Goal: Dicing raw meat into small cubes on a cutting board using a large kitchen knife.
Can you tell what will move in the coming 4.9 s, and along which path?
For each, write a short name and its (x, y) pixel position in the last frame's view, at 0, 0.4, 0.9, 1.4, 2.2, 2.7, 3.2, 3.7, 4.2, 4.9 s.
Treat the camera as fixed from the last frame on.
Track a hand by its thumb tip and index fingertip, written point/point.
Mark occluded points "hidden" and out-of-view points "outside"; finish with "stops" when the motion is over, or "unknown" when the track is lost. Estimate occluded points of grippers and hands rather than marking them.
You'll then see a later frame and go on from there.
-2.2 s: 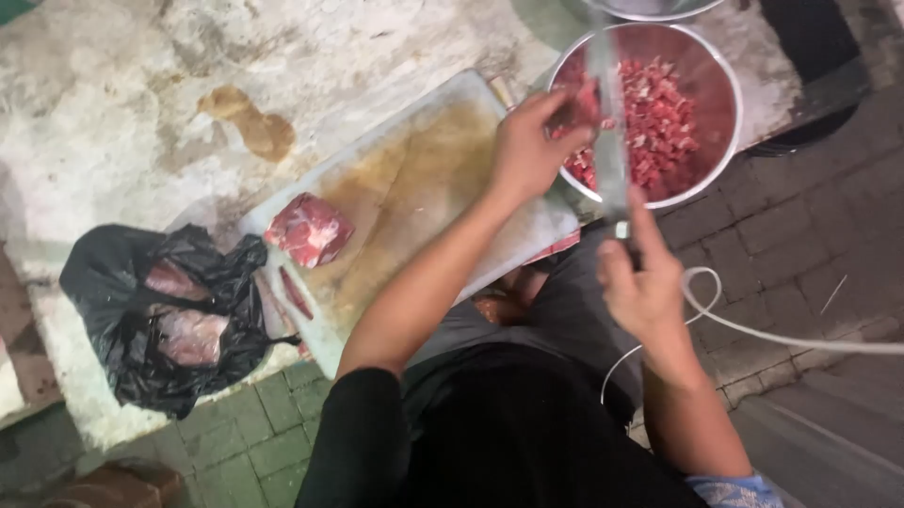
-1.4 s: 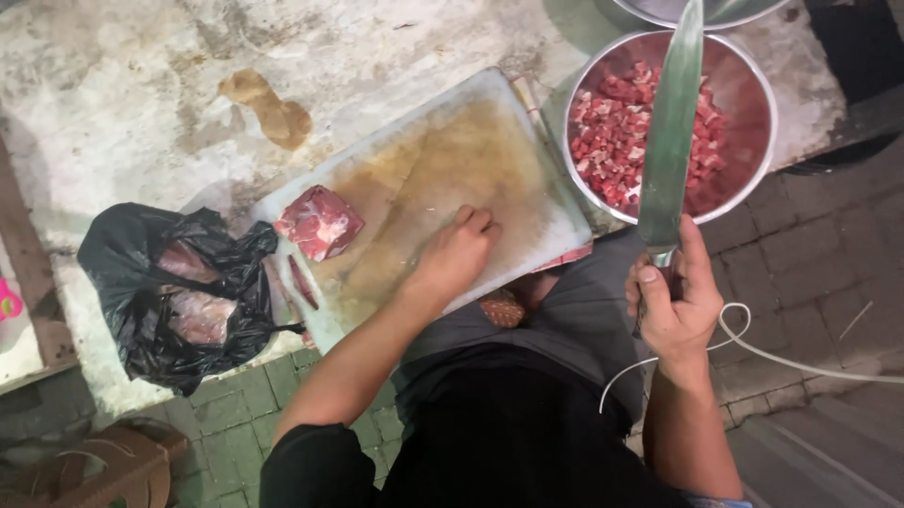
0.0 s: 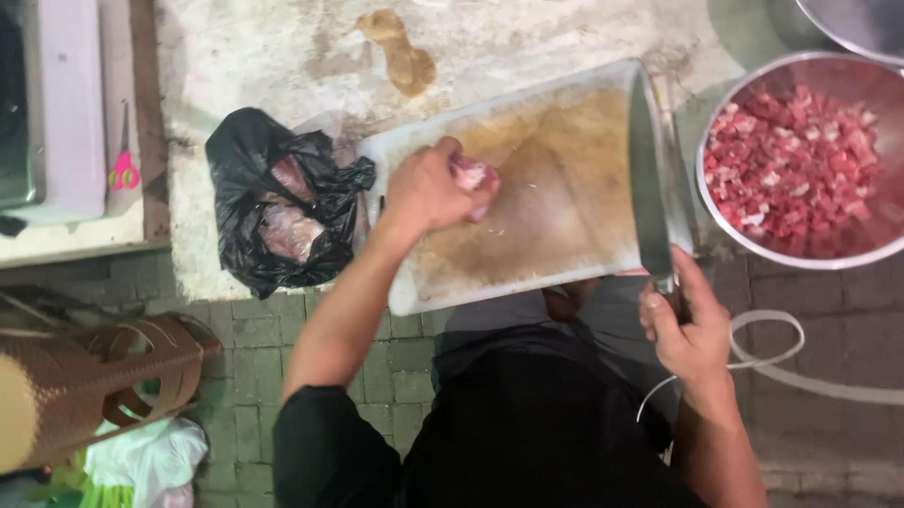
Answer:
large kitchen knife: (651, 212) (615, 235) (606, 239) (602, 239) (580, 225) (587, 232) (594, 252) (592, 262) (598, 259) (548, 147)
chunk of raw meat with white fat: (472, 183) (535, 212) (533, 221) (537, 229) (528, 233) (527, 227) (530, 229) (529, 235) (533, 232) (532, 224)
left hand: (491, 208)/(464, 170) (592, 208)/(525, 185) (577, 245)/(545, 171) (579, 236)/(576, 216) (575, 228)/(568, 216) (581, 226)/(573, 215) (582, 227)/(571, 222) (577, 232)/(570, 226) (579, 226)/(570, 216) (570, 225)/(564, 205)
right hand: (653, 295)/(676, 249) (628, 309)/(641, 261) (627, 325)/(631, 281) (646, 323)/(633, 277) (619, 313)/(610, 254) (627, 322)/(614, 255) (634, 347)/(622, 276) (651, 372)/(620, 294) (641, 366)/(626, 289) (570, 248)/(560, 176)

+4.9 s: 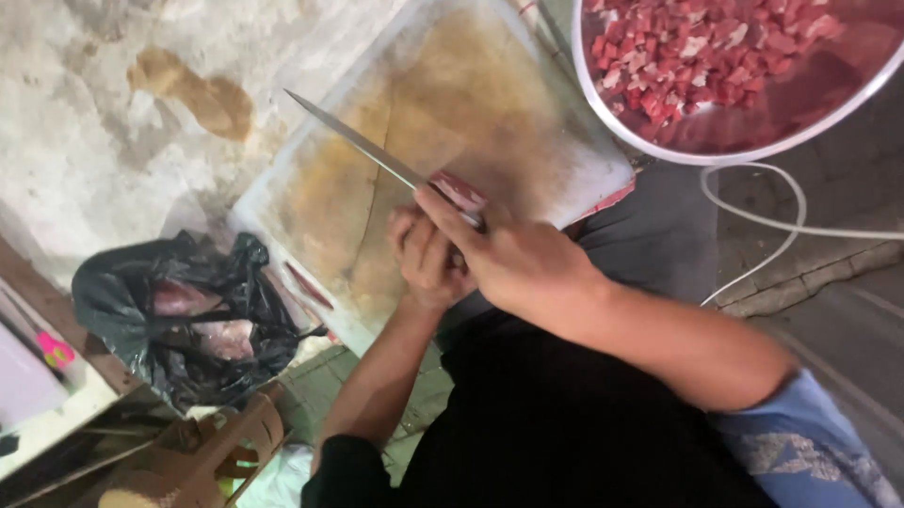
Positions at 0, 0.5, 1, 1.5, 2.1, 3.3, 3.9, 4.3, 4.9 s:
large kitchen knife: (395, 168) (400, 176) (402, 165) (398, 174) (504, 244) (476, 236) (366, 180) (358, 172) (400, 193)
chunk of raw meat with white fat: (452, 209) (451, 216) (455, 219) (453, 220) (436, 227) (404, 234) (391, 232) (397, 231) (400, 230)
left hand: (467, 246)/(452, 218) (472, 248)/(458, 232) (475, 257)/(462, 232) (475, 245)/(453, 228) (474, 244)/(393, 199) (437, 232)/(395, 212) (417, 244)/(389, 210) (423, 237)/(388, 208) (423, 236)/(392, 211)
right hand: (484, 262)/(427, 197) (502, 264)/(433, 197) (499, 252)/(438, 185) (499, 250)/(432, 196) (579, 308)/(543, 266) (565, 314)/(522, 251) (460, 262)/(410, 198) (470, 254)/(394, 184) (502, 275)/(432, 206)

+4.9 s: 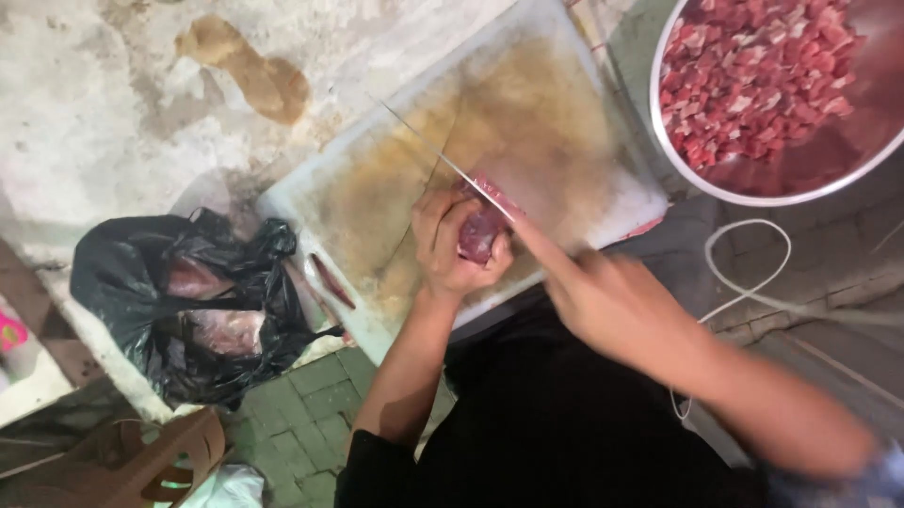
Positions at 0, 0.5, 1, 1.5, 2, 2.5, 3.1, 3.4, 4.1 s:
large kitchen knife: (480, 192) (481, 195) (479, 187) (628, 265) (588, 250) (534, 253) (562, 256) (533, 235) (505, 214)
chunk of raw meat with white fat: (482, 226) (479, 226) (481, 229) (482, 217) (504, 260) (507, 264) (514, 246) stops
left hand: (504, 234)/(476, 207) (501, 235)/(472, 207) (507, 243)/(478, 211) (510, 238)/(457, 186) (515, 264)/(480, 222) (538, 275)/(500, 242) (538, 257)/(507, 223) (531, 253)/(500, 224) (545, 260)/(502, 224)
right hand: (564, 283)/(512, 208) (560, 289)/(517, 220) (551, 277)/(519, 225) (665, 336)/(664, 299) (633, 328)/(622, 275) (603, 334)/(577, 285) (629, 350)/(604, 287) (597, 321)/(568, 258) (570, 290)/(543, 242)

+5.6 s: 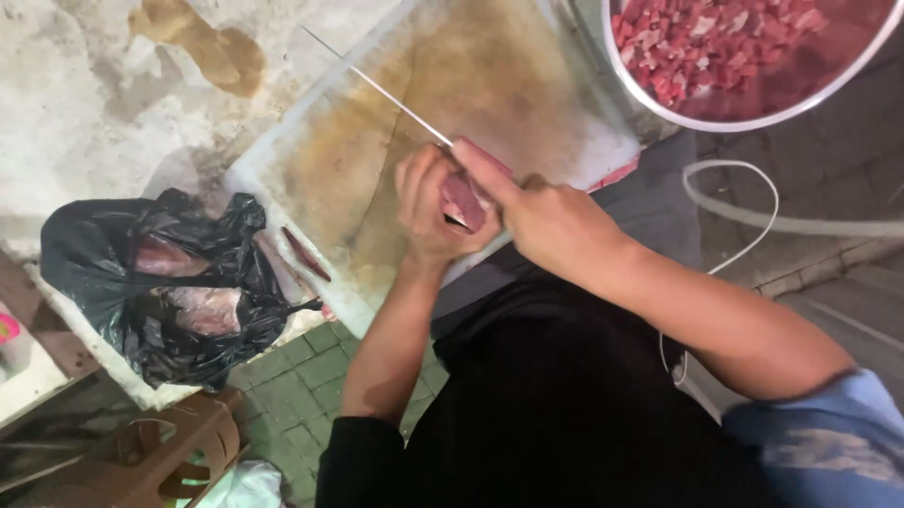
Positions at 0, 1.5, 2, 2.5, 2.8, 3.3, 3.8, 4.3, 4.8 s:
large kitchen knife: (421, 123) (520, 180) (505, 171) (518, 188) (423, 109) (477, 149) (526, 202) (493, 162) (448, 130)
chunk of raw meat with white fat: (465, 195) (463, 183) (460, 177) (459, 183) (466, 188) (469, 178) (473, 174) (471, 176) (466, 187)
left hand: (492, 195)/(453, 163) (478, 187)/(465, 161) (472, 179)/(460, 158) (473, 186)/(463, 159) (477, 190)/(465, 161) (478, 183)/(465, 163) (482, 190)/(468, 166) (482, 189)/(466, 163) (473, 187)/(459, 165)
right hand: (509, 216)/(463, 150) (603, 269)/(570, 197) (585, 259)/(552, 191) (592, 282)/(566, 212) (503, 193)/(469, 128) (527, 249)/(506, 169) (587, 289)/(561, 222) (556, 251)/(526, 183) (517, 213)/(479, 137)

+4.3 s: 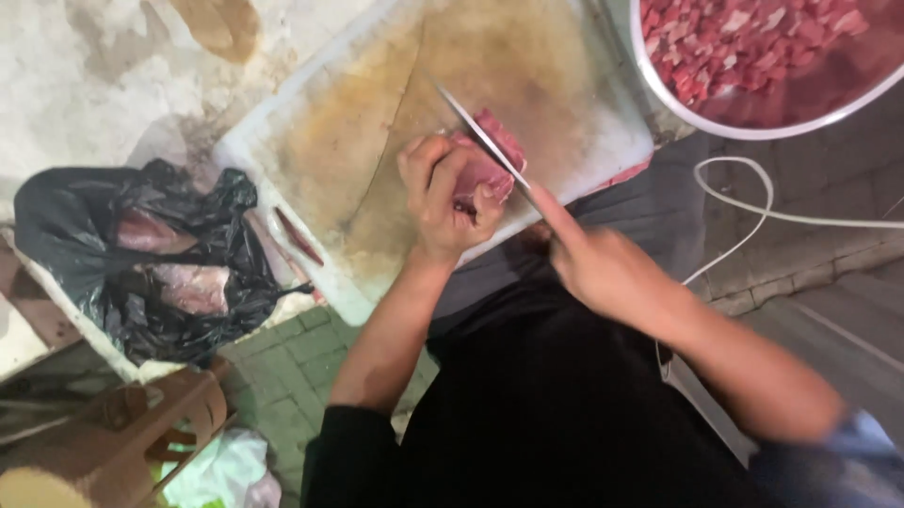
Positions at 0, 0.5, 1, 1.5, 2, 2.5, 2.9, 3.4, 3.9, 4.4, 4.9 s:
large kitchen knife: (501, 157) (457, 120) (474, 138) (604, 208) (555, 205) (518, 201) (479, 143) (452, 117) (501, 158) (606, 153) (602, 152)
chunk of raw meat with white fat: (479, 172) (473, 183) (473, 186) (469, 177) (462, 172) (466, 176) (481, 170) (482, 167) (459, 159) (300, 180) (275, 167)
flat slice of raw meat: hidden (507, 151) (507, 151) (507, 151) (507, 151) (507, 151) (507, 151) (507, 151) (514, 109) (516, 103) (522, 113)
left hand: (490, 187)/(474, 157) (481, 185)/(467, 160) (488, 197)/(472, 164) (499, 209)/(454, 134) (525, 211)/(484, 169) (492, 201)/(440, 146) (491, 200)/(453, 143) (492, 202)/(455, 143) (467, 187)/(422, 134) (330, 208)/(268, 172) (515, 173)/(550, 84)
right hand: (560, 255)/(535, 182) (522, 212)/(489, 131) (533, 239)/(507, 172) (642, 301)/(640, 230) (599, 289)/(592, 234) (578, 284)/(560, 241) (546, 242)/(513, 180) (535, 227)/(488, 150) (544, 228)/(521, 160) (622, 235)/(639, 158) (619, 241)/(629, 199)

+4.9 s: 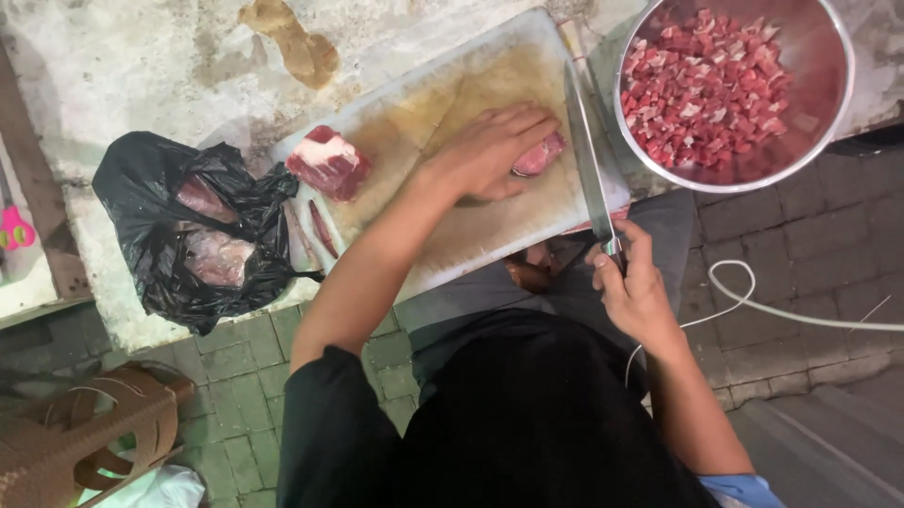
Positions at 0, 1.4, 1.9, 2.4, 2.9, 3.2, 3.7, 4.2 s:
large kitchen knife: (593, 183) (547, 203) (514, 132) (531, 163) (544, 182) (552, 159) (531, 180) (521, 166)
flat slice of raw meat: (533, 151) (520, 182) (514, 177) (514, 186) (518, 189) (515, 188) (512, 196) (510, 189)
left hand: (522, 194)/(557, 127) (522, 187)/(529, 176) (523, 186)/(526, 172) (524, 197)/(527, 177) (527, 196)/(528, 182) (524, 200)/(528, 184) (524, 195)/(527, 182) (524, 189)/(523, 176)
right hand: (602, 258)/(612, 224) (581, 286)/(571, 238) (548, 210)/(533, 154) (557, 239)/(548, 194) (569, 252)/(559, 199) (576, 217)/(570, 163) (562, 258)/(552, 211) (551, 244)/(543, 198)

